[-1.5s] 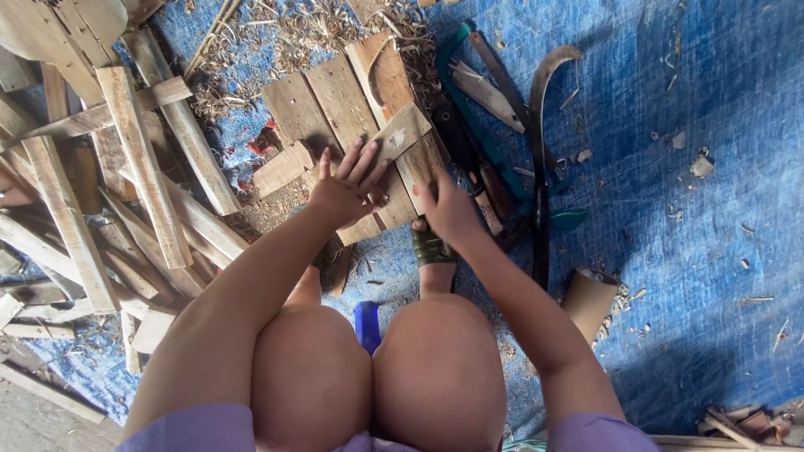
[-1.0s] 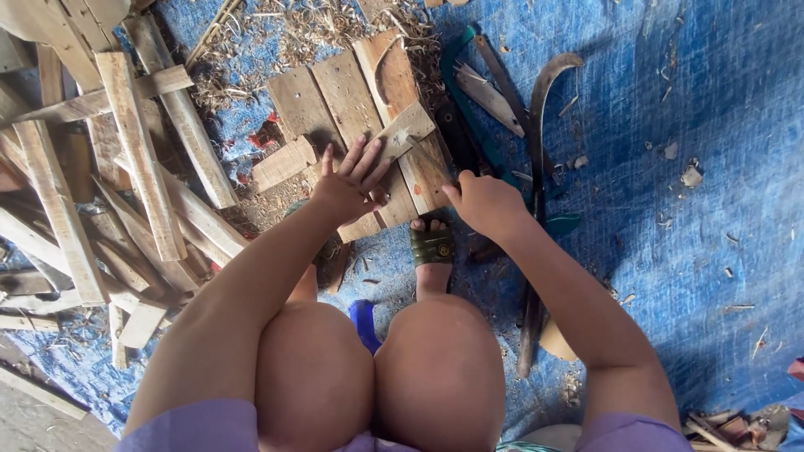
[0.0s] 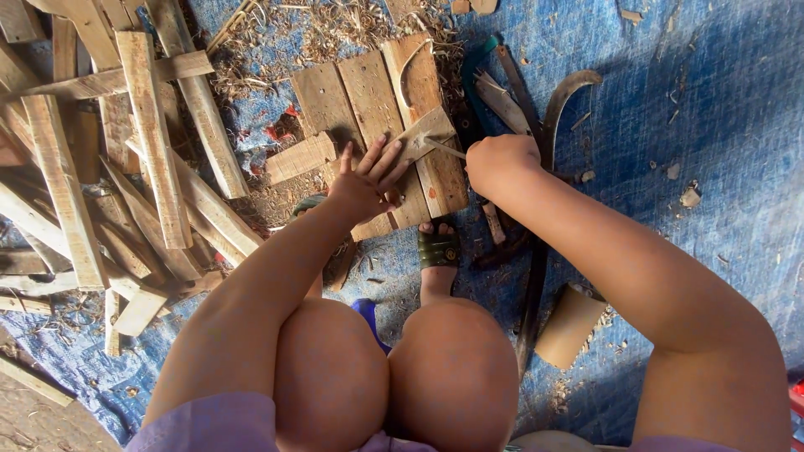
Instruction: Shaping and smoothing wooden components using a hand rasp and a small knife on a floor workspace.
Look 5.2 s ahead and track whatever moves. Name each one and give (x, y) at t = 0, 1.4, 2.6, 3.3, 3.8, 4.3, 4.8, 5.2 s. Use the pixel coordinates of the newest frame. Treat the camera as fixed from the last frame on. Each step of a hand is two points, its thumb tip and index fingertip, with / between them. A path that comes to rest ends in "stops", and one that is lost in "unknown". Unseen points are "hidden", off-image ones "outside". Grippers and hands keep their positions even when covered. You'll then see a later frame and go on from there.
small flat wooden slat: (411, 143) (413, 140) (415, 136) (411, 134) (409, 135) (401, 130) stops
narrow metal carving tool with wooden handle: (486, 162) (486, 161) (473, 163) (462, 187) (465, 185) (457, 184) (478, 117) (474, 171)
right hand: (479, 149)/(499, 175) (489, 167)/(496, 157) (478, 163)/(478, 155) (438, 180)/(462, 199) (440, 172)/(465, 197) (439, 178)/(461, 200) (468, 115)/(468, 134) (456, 166)/(477, 174)

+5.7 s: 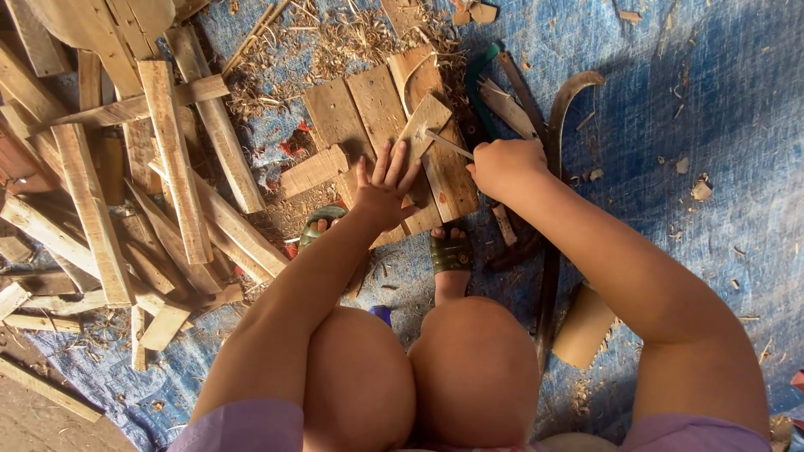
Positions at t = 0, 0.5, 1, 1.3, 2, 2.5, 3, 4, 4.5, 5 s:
small flat wooden slat: (416, 138) (417, 138) (413, 131) (411, 134) (395, 126) (395, 126) (411, 129) (416, 139) stops
narrow metal carving tool with wooden handle: (487, 164) (484, 165) (467, 175) (476, 177) (517, 186) (502, 183) (485, 184) (508, 160) (501, 133) (496, 139)
left hand: (416, 210)/(416, 159) (418, 208)/(418, 158) (419, 204)/(416, 153) (416, 206)/(415, 155) (372, 178)/(383, 138) (367, 147)/(370, 138) (406, 185)/(411, 146) (405, 172)/(417, 145) (405, 167)/(418, 140) (405, 165)/(418, 142)
right hand: (475, 163)/(497, 167) (489, 168)/(489, 159) (448, 168)/(472, 181) (465, 164)/(478, 167) (514, 173)/(502, 194) (499, 172)/(487, 194) (478, 184)/(477, 189) (492, 160)/(507, 155) (488, 136)/(505, 129) (502, 140)/(502, 136)

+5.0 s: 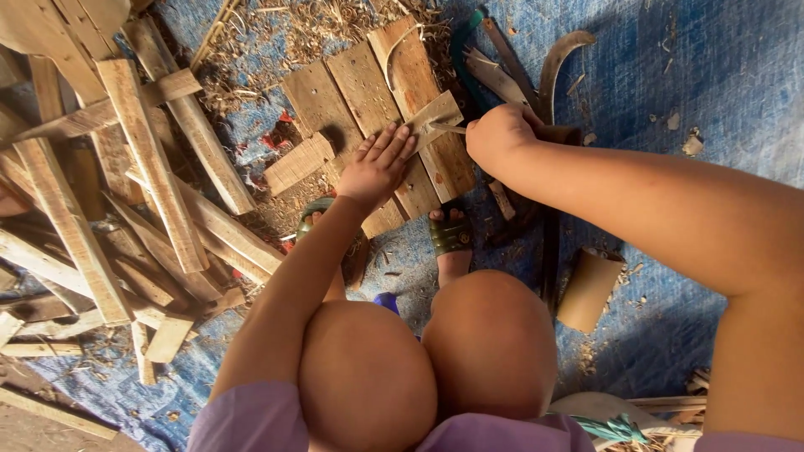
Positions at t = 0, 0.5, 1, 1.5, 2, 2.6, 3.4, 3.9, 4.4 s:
narrow metal carving tool with wooden handle: (496, 132) (485, 166) (479, 179) (478, 168) (473, 173) (477, 183) (489, 153) (481, 143) (481, 151)
right hand: (503, 133)/(502, 129) (472, 175)/(492, 183) (456, 168)/(470, 188) (472, 171)/(488, 173) (453, 167)/(468, 191) (459, 172)/(477, 183) (472, 145)/(499, 161) (471, 146)/(493, 155) (456, 147)/(479, 166)

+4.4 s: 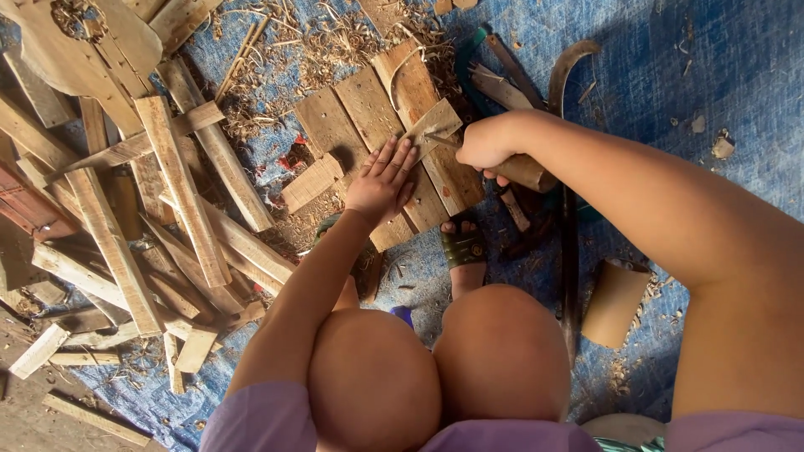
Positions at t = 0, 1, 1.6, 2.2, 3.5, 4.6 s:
narrow metal carving tool with wooden handle: (486, 158) (453, 195) (490, 173) (491, 165) (495, 141) (493, 155)
right hand: (462, 155)/(485, 173) (441, 180)/(447, 205) (482, 168)/(488, 165) (477, 158)/(487, 156) (480, 141)/(503, 149) (474, 151)/(500, 175)

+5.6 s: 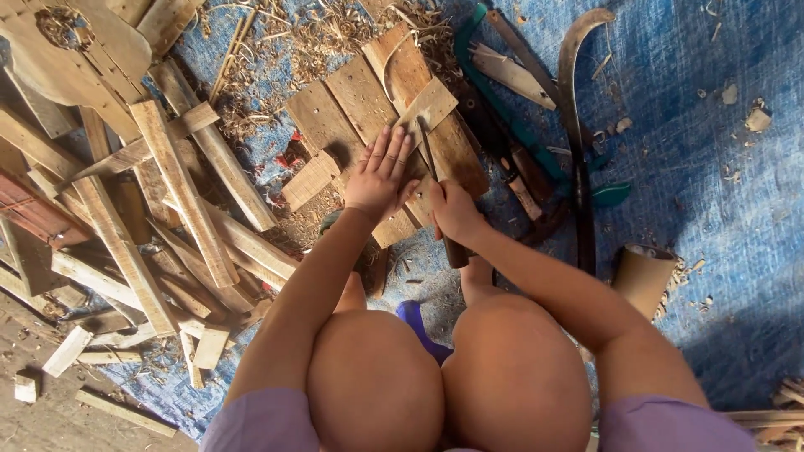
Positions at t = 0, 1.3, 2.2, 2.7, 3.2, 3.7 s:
small flat wooden slat: (415, 122) (413, 102) (419, 108) (420, 112) (419, 109) (413, 99)
narrow metal carving tool with wooden handle: (438, 195) (487, 149) (513, 137) (504, 100) (500, 134) (468, 153)
left hand: (421, 179)/(411, 135) (388, 137)/(394, 121) (410, 185)/(400, 119) (413, 187)/(406, 125) (412, 183)/(404, 124) (415, 175)/(401, 118)
right hand: (431, 183)/(432, 216) (488, 141)/(471, 163) (496, 140)/(508, 129) (485, 122)/(508, 92) (479, 132)/(500, 140) (455, 136)/(461, 139)

